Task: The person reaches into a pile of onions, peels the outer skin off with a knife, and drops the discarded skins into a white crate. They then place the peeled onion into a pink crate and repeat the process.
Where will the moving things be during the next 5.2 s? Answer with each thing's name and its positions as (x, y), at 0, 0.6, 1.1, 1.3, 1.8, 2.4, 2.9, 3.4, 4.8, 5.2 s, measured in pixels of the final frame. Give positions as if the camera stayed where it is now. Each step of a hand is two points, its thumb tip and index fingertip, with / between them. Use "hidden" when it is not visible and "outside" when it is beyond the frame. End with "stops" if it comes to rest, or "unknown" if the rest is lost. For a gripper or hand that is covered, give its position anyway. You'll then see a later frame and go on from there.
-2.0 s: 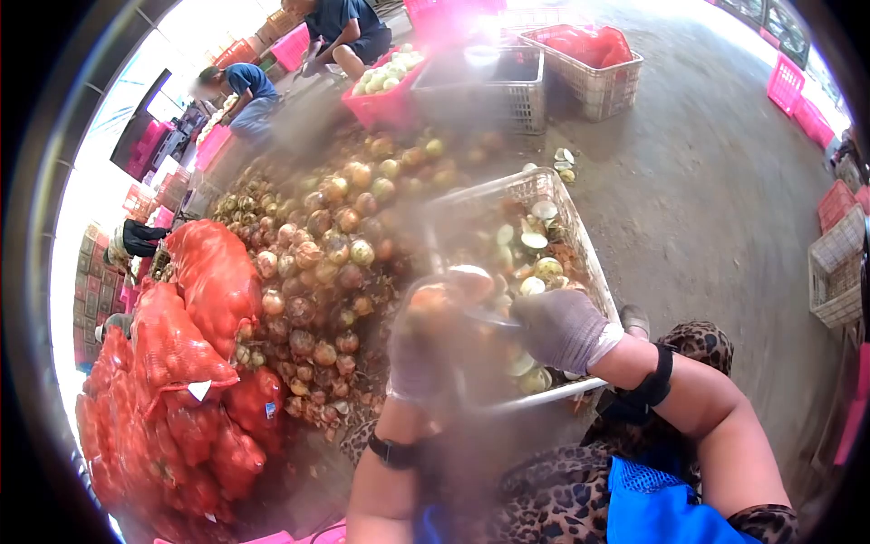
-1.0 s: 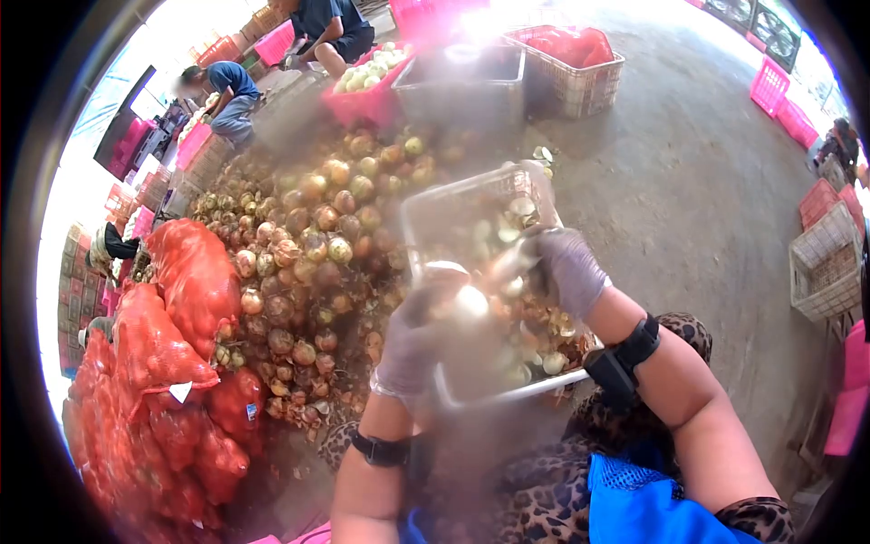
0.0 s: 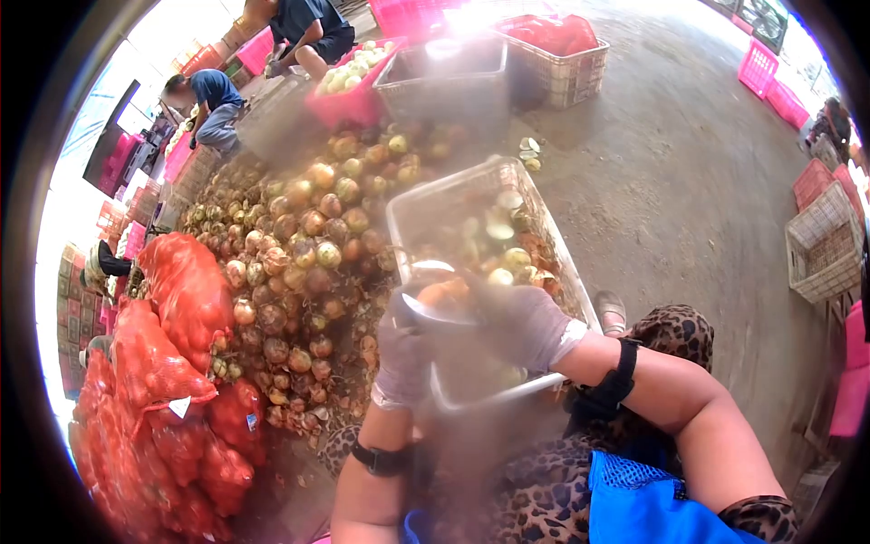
small curved knife: (449, 317) (449, 316) (446, 313) (449, 307) (466, 285) (462, 261) (469, 240) (480, 251) (494, 227) (482, 259)
onion: (443, 301) (406, 291) (409, 287) (409, 290) (424, 289) (418, 291) (424, 290) (436, 299) (426, 293) (435, 300)
left hand: (457, 318)/(435, 281) (425, 314)/(393, 261) (402, 294)/(410, 270) (408, 304)/(410, 269) (435, 307)/(414, 275) (401, 295)/(427, 271) (436, 315)/(433, 266) (436, 318)/(427, 271) (400, 317)/(432, 281) (439, 303)/(436, 263)
right hand: (485, 322)/(466, 267) (465, 336)/(442, 311) (485, 322)/(466, 264) (484, 318)/(465, 262) (461, 311)/(451, 257) (464, 326)/(449, 297) (467, 279)/(462, 244) (476, 310)/(460, 260) (493, 255)/(485, 232) (479, 294)/(473, 272)

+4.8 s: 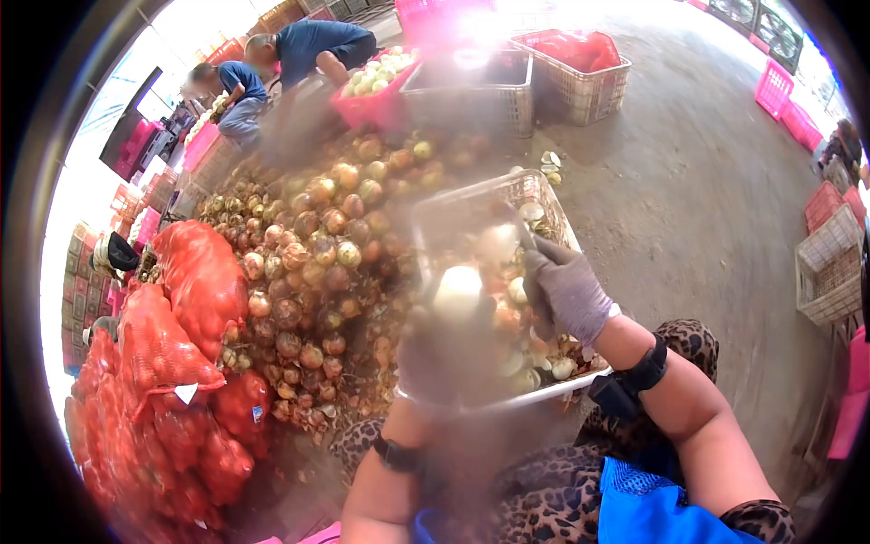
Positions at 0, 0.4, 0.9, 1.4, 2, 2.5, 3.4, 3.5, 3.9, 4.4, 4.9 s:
small curved knife: (523, 235) (511, 265) (524, 242) (508, 251) (496, 273) (510, 252) (461, 294) (458, 301) (501, 269) (504, 239) (505, 262)
onion: (458, 294) (468, 300) (488, 293) (472, 289) (474, 297) (458, 291) (453, 299) (455, 303) (471, 291) (449, 286) (465, 300)
left hand: (434, 314)/(462, 283) (475, 302)/(468, 266) (503, 311)/(478, 274) (464, 316)/(474, 269) (471, 320)/(466, 270) (454, 328)/(461, 265) (481, 315)/(459, 287) (475, 317)/(456, 293) (478, 315)/(460, 285) (409, 279)/(468, 271) (419, 289)/(485, 287)
right hand: (522, 262)/(513, 240) (507, 298)/(501, 277) (512, 276)/(512, 264) (510, 312)/(498, 286) (513, 326)/(501, 302) (513, 288)/(506, 239) (493, 327)/(471, 286) (497, 330)/(472, 281) (505, 300)/(498, 271) (503, 286)/(497, 226) (500, 313)/(500, 261)

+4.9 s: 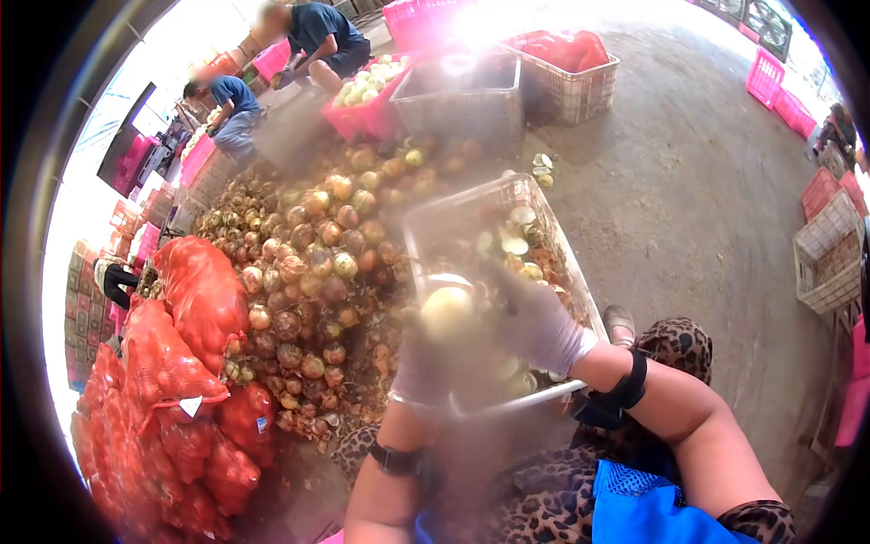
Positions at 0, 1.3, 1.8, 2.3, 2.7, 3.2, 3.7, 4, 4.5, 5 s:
small curved knife: (488, 271) hidden (484, 316) (486, 293) (475, 292) hidden hidden hidden (457, 320) (466, 319)
onion: (447, 310) outside hidden hidden hidden hidden hidden hidden hidden hidden
onion: hidden hidden hidden (332, 350) (370, 346) (443, 284) (456, 285) (427, 300) (395, 306) (414, 323)
left hand: (401, 302)/(468, 297) outside/(247, 543) (296, 482)/(303, 479) (330, 340)/(320, 343) (377, 340)/(371, 341) (384, 272)/(416, 284) (483, 311)/(461, 260) (404, 315)/(432, 281) (387, 325)/(405, 283) (406, 324)/(422, 296)
right hand: (485, 321)/(483, 269) (509, 333)/(503, 315) (492, 332)/(482, 304) (494, 302)/(487, 285) (477, 304)/(476, 285) (469, 333)/(440, 283) (491, 316)/(486, 273) (501, 262)/(502, 248) (467, 338)/(471, 334) (479, 334)/(487, 327)

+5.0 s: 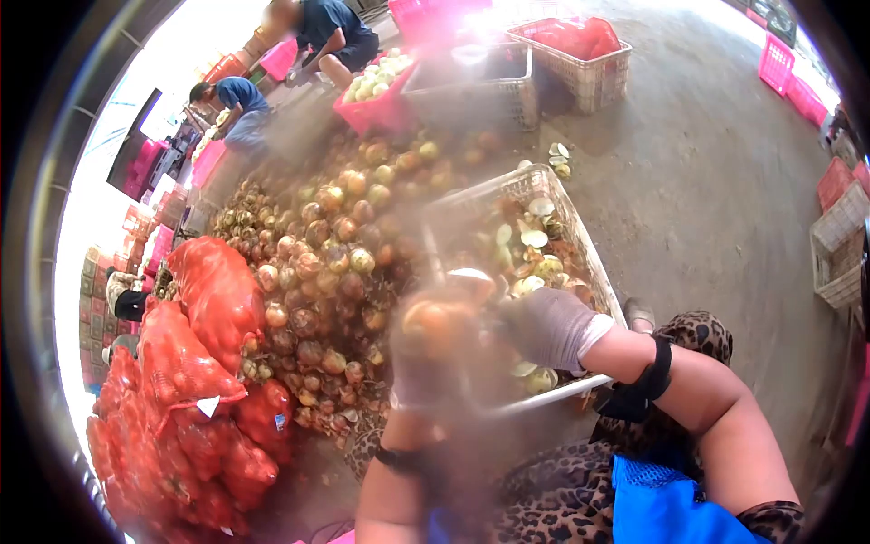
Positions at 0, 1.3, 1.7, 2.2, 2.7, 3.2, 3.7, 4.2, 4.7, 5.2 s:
small curved knife: (487, 316) hidden (524, 294) (520, 296) (482, 317) (481, 328) (510, 286) (479, 293) (545, 215) (562, 211)
onion: (434, 322) (477, 332) (485, 322) (475, 314) (487, 298) (485, 309) (432, 293) (431, 283) (474, 290) (467, 313)
left hand: (426, 324)/(442, 293) (477, 344)/(488, 309) (486, 341)/(487, 303) (422, 333)/(468, 276) (492, 324)/(493, 279) (499, 336)/(478, 286) (424, 315)/(434, 278) (452, 305)/(428, 270) (469, 320)/(472, 265) (433, 327)/(471, 281)
right hand: (500, 332)/(509, 323) (505, 322)/(505, 314) (514, 305)/(519, 299) (518, 322)/(508, 281) (521, 336)/(516, 286) (523, 326)/(510, 276) (515, 307)/(508, 280) (492, 335)/(479, 292) (520, 277)/(515, 269) (543, 254)/(538, 254)

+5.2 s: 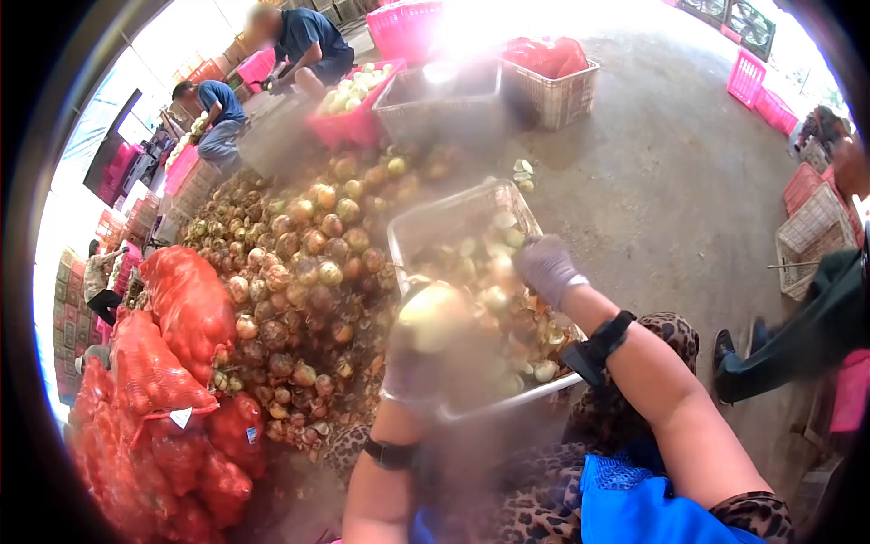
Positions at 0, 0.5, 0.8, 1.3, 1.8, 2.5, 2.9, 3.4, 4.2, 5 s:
small curved knife: (523, 222) (487, 254) (503, 245) (533, 226) (588, 180) (510, 264) (482, 293) (492, 287) hidden (451, 321)
onion: (434, 314) (445, 299) (444, 295) (449, 304) (468, 304) outside hidden hidden hidden hidden
onion: hidden hidden hidden hidden hidden hidden hidden hidden (380, 324) (385, 304)
left hand: (402, 325)/(437, 286) (449, 320)/(438, 265) (438, 318)/(423, 261) (427, 318)/(453, 270) (443, 305)/(477, 264) outside (302, 534)/(306, 526) (333, 331)/(323, 328) (336, 293)/(382, 299) (390, 322)/(392, 275)
right hand: (505, 262)/(500, 263) (485, 314)/(488, 301) (479, 298)/(480, 274) (509, 275)/(492, 264) (553, 230)/(539, 221) (502, 313)/(494, 301) (507, 315)/(499, 295) (503, 307)/(500, 294) (413, 353)/(388, 308) (461, 342)/(466, 339)

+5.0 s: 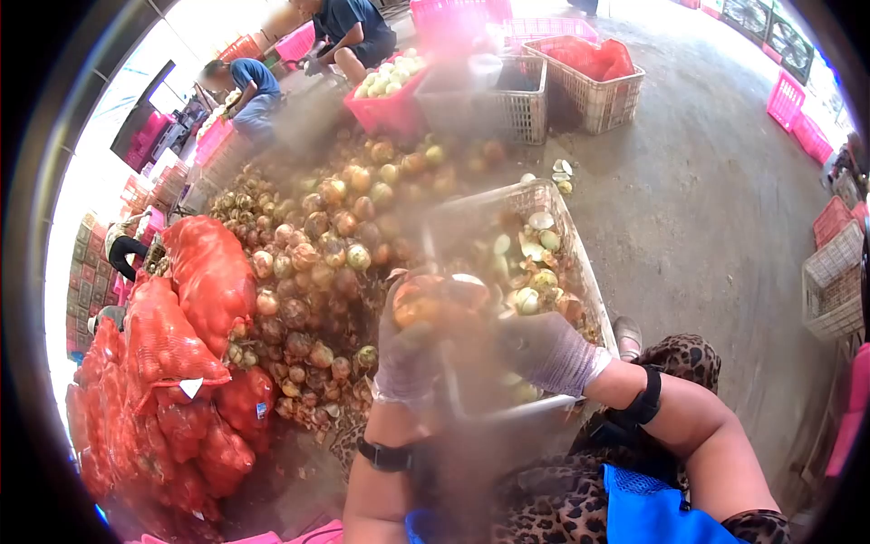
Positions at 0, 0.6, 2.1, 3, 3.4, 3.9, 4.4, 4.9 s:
small curved knife: (487, 326) (490, 339) (536, 257) (482, 335) (521, 288) (471, 323) (509, 282) (556, 236)
onion: (421, 303) (429, 328) (476, 331) (482, 312) (448, 319) (429, 299) (467, 300) (471, 317)
left hand: (426, 324)/(430, 272) (406, 334)/(442, 301) (474, 349)/(480, 316) (507, 350)/(483, 302) (453, 349)/(456, 306) (449, 322)/(442, 302) (460, 328)/(478, 290) (476, 342)/(490, 300)
right hand: (494, 349)/(500, 346) (497, 348)/(511, 343) (522, 310)/(516, 300) (515, 361)/(513, 308) (538, 322)/(539, 304) (495, 343)/(481, 279) (514, 296)/(513, 284) (523, 300)/(514, 288)

